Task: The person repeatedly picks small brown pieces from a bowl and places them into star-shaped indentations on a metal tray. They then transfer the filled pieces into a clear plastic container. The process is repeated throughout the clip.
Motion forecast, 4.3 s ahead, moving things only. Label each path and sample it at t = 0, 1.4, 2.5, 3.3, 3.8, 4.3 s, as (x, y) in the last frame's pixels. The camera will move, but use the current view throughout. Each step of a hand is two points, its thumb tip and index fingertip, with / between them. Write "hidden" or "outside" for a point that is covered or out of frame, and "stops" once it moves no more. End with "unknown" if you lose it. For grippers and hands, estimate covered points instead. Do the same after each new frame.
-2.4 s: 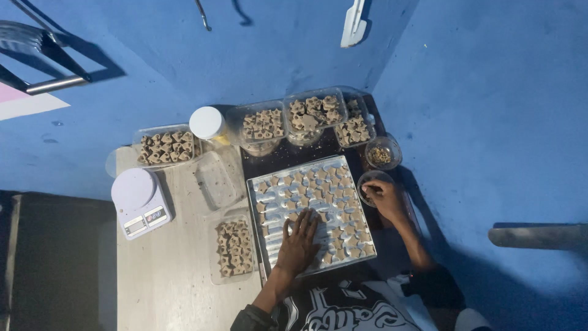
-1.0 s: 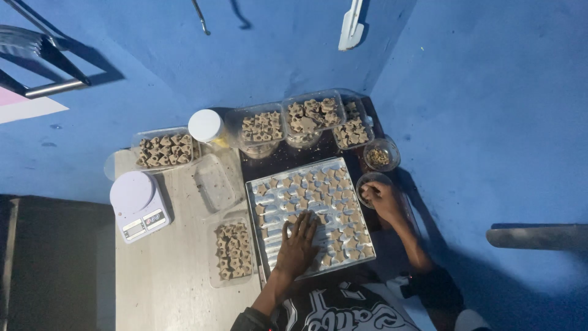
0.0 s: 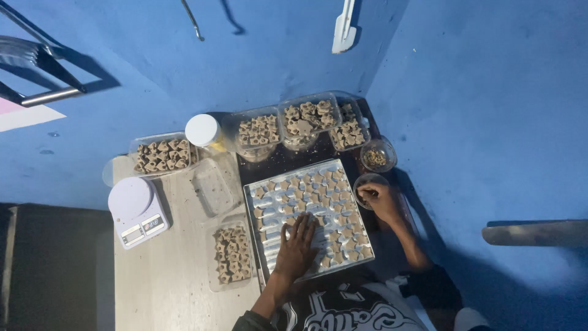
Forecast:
small brown filling piece: hidden (351, 189) (327, 204) (329, 207) stops
right hand: (360, 192)/(359, 190) (352, 191)/(351, 191) (331, 207)/(330, 202) (330, 210)/(329, 208) stops

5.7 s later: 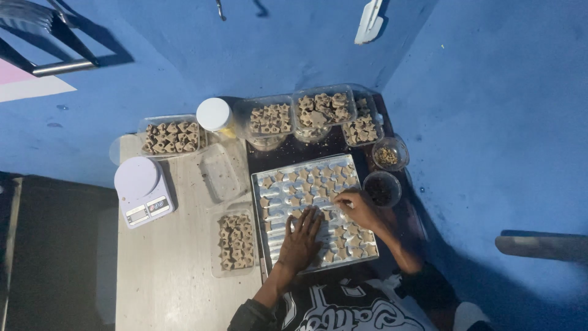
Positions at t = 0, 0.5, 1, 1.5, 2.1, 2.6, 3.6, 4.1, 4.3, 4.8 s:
small brown filling piece: (334, 200) (333, 200) (335, 202) (335, 202) (334, 201) (326, 207) (323, 211) (323, 211) (323, 212) hidden
right hand: (337, 205)/(334, 200) (337, 204)/(334, 201) (335, 204)/(336, 204) (335, 205)/(336, 206) (336, 205)/(333, 201) (331, 210)/(327, 206) (328, 216)/(324, 212) (336, 220)/(325, 212) (335, 221)/(325, 213) (329, 223)/(325, 209)

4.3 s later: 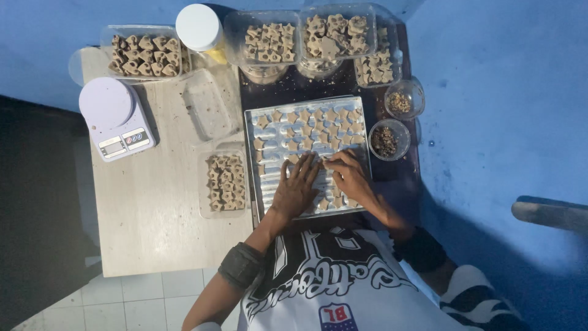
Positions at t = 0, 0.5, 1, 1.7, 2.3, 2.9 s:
star-shaped dough piece: (326, 165) (324, 168) (321, 171) (267, 178) (230, 202) hidden
left hand: (317, 192)/(319, 161) (317, 191)/(316, 162) (308, 200)/(305, 172) (213, 209)/(195, 189) (216, 214)/(196, 197) (215, 214)/(195, 197)
right hand: (335, 172)/(325, 163) (328, 173)/(325, 159) (326, 178)/(323, 164) (275, 181)/(269, 173) (236, 203)/(231, 200) (234, 202)/(230, 199)

